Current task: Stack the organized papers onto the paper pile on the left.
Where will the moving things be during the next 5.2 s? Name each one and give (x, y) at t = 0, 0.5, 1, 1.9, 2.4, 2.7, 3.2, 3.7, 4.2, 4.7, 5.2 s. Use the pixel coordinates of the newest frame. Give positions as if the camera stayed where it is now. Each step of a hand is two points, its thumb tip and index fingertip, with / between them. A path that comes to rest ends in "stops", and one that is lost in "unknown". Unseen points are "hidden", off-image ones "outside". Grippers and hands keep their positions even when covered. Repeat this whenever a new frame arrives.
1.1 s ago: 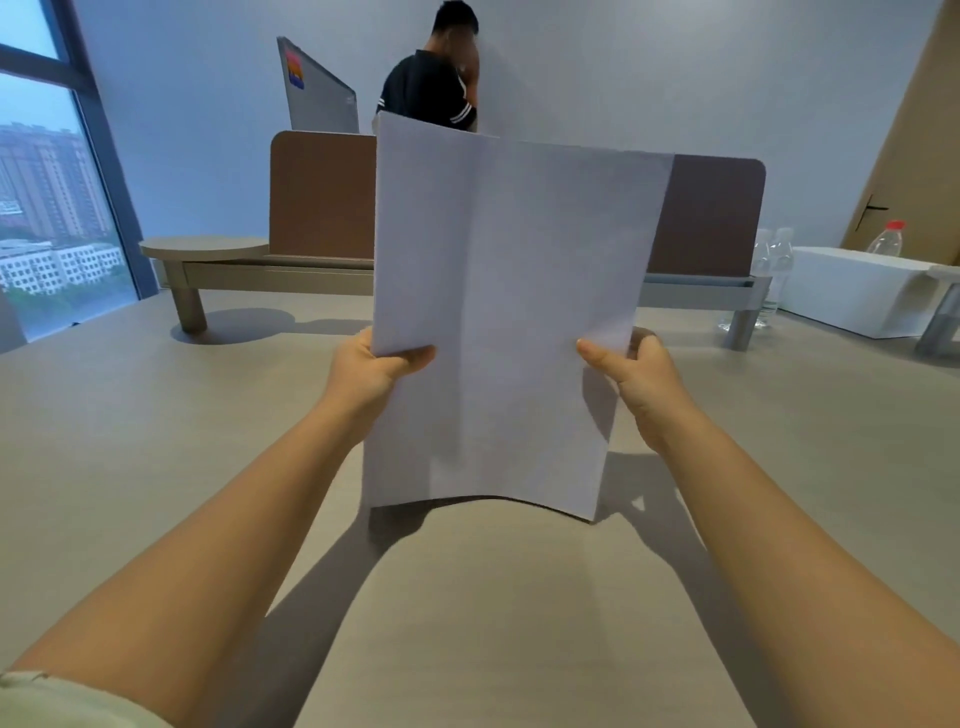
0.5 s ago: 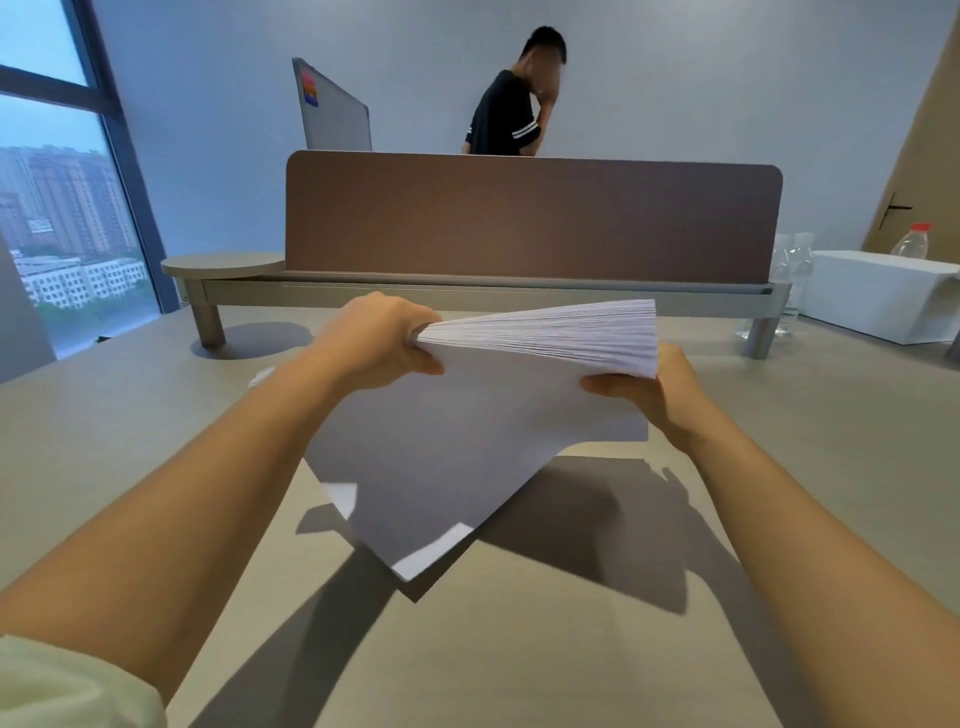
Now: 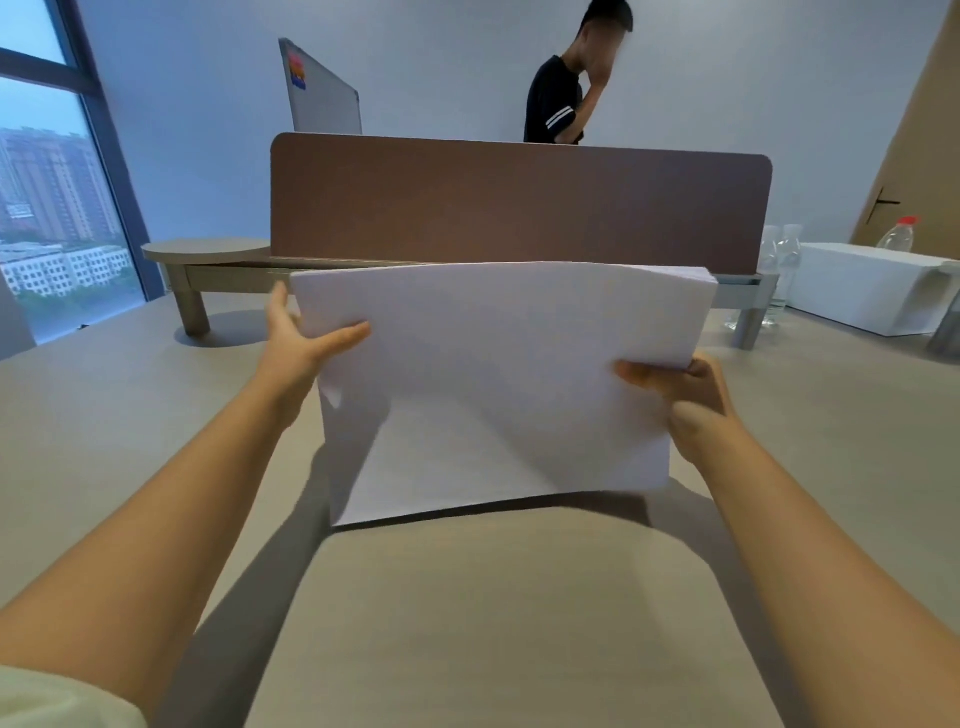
stack of white paper: (499, 383) (476, 348) (468, 402) (485, 397) (486, 384) (501, 399) (450, 387) (434, 403) (482, 320) (504, 332) (507, 330)
left hand: (383, 321)/(320, 279) (337, 291)/(325, 276) (315, 346)/(323, 325) (347, 355)/(340, 325) (349, 339)/(334, 327) (376, 384)/(365, 361) (347, 332)/(331, 316) (383, 316)/(372, 265) (408, 317)/(384, 296) (426, 327)/(418, 297) (425, 333)/(411, 308)
right hand: (610, 364)/(627, 354) (584, 345)/(601, 336) (584, 397)/(590, 382) (595, 391)/(607, 373) (596, 378)/(618, 364) (608, 409)/(621, 391) (586, 382)/(666, 347) (505, 355)/(498, 336) (553, 332)/(571, 328) (577, 342)/(584, 331) (569, 353)/(584, 349)

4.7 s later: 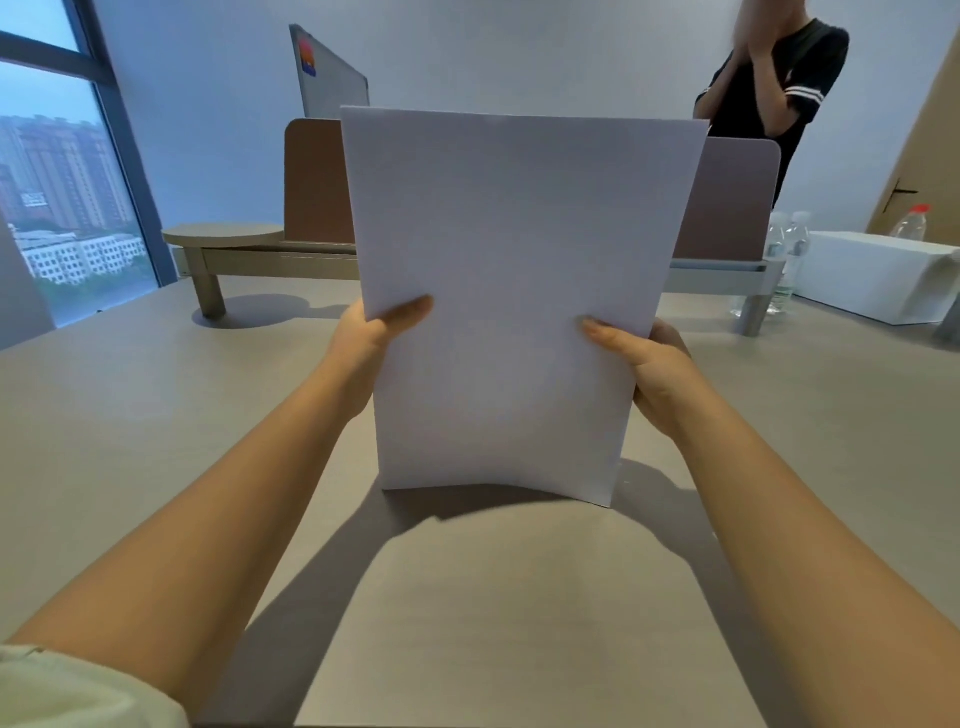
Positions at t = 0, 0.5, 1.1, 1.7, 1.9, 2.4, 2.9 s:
stack of white paper: (510, 308) (513, 306) (516, 307) (517, 304) (515, 311) (498, 387) (489, 389)
left hand: (436, 302)/(428, 275) (434, 309)/(421, 286) (440, 333)/(429, 307) (441, 349)/(430, 324) (449, 319)/(440, 306) (453, 367)/(438, 385) (449, 372)/(423, 389)
right hand: (579, 318)/(587, 308) (572, 329)/(586, 325) (572, 340)/(590, 329) (570, 344)/(587, 332) (567, 326)/(574, 316) (535, 372)/(551, 389) (521, 374)/(547, 387)

